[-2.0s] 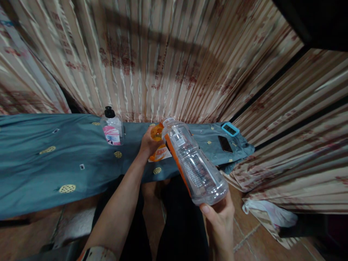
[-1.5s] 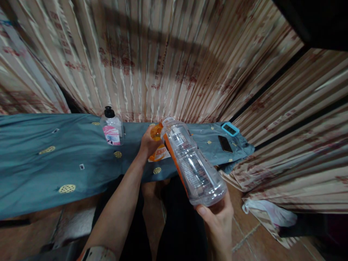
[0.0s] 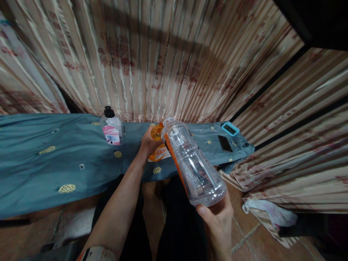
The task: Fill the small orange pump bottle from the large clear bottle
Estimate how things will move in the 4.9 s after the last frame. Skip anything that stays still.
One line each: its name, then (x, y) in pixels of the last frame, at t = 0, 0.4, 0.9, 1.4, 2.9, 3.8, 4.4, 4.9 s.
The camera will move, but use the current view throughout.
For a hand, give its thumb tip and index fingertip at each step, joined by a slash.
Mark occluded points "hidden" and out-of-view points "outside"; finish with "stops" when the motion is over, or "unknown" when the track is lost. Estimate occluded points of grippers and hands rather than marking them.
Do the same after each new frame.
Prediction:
right hand: (195, 199)/(208, 177) (196, 198)/(209, 173) (197, 198)/(208, 177) (198, 203)/(208, 180) (193, 201)/(201, 177) (198, 203)/(198, 176) (200, 196)/(199, 175) (207, 190)/(202, 172)

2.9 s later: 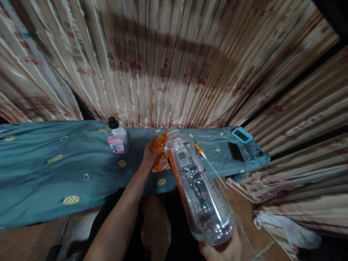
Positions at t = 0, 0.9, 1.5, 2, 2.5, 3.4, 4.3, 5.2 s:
large clear plastic bottle: (196, 187) (196, 186) (198, 185) (201, 183) (202, 182) stops
right hand: (202, 236)/(210, 198) (208, 242)/(207, 196) (210, 231)/(208, 195) (219, 223)/(211, 191) (218, 236)/(210, 187) (216, 236)/(216, 192) (208, 233)/(218, 190) (209, 229)/(218, 191)

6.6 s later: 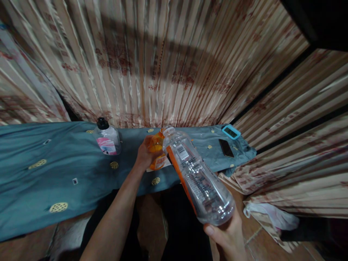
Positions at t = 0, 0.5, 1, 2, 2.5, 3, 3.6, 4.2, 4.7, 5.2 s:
right hand: (200, 224)/(212, 185) (202, 223)/(211, 186) (199, 223)/(210, 186) (200, 221)/(213, 185) (201, 220)/(213, 185) (199, 222)/(212, 184) (197, 224)/(211, 185) (194, 227)/(209, 186) (194, 230)/(207, 186) (190, 236)/(202, 186)

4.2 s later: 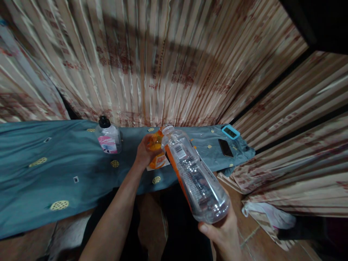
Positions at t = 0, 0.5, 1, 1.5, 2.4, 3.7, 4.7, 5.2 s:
right hand: (195, 224)/(209, 184) (194, 226)/(207, 184) (191, 233)/(202, 185) (189, 227)/(202, 186) (191, 221)/(208, 184) (197, 226)/(211, 185) (198, 227)/(213, 189) (198, 226)/(212, 189)

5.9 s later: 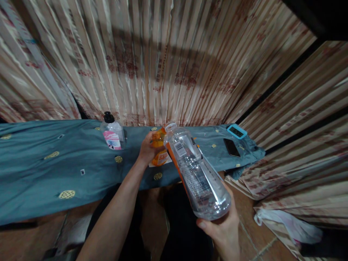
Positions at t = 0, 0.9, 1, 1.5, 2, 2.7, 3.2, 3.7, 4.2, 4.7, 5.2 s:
right hand: (194, 217)/(213, 182) (195, 221)/(215, 180) (196, 224)/(217, 178) (195, 216)/(217, 183) (194, 215)/(217, 183) (197, 215)/(219, 185) (202, 210)/(221, 183) (200, 210)/(221, 183) (199, 210)/(221, 183) stops

